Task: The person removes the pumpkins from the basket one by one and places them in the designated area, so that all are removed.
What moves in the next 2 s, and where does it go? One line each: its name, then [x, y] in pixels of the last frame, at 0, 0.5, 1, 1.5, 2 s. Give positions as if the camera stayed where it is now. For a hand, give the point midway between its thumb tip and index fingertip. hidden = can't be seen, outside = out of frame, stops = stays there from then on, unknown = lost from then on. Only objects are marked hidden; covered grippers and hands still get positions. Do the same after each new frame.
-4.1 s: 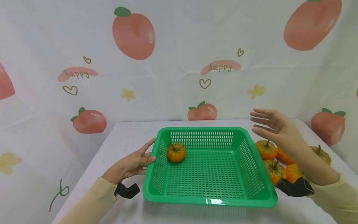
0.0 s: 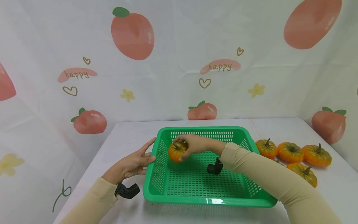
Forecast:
small orange pumpkin: [178, 152] [184, 133] [203, 121] [225, 119] [243, 124]
right hand: [175, 153] [180, 132] [198, 120] [222, 117] [241, 121]

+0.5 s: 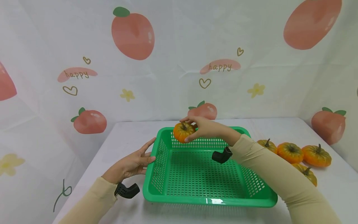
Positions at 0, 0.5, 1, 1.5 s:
small orange pumpkin: [184, 133] [203, 121] [225, 119] [243, 124]
right hand: [180, 132] [198, 120] [222, 117] [241, 122]

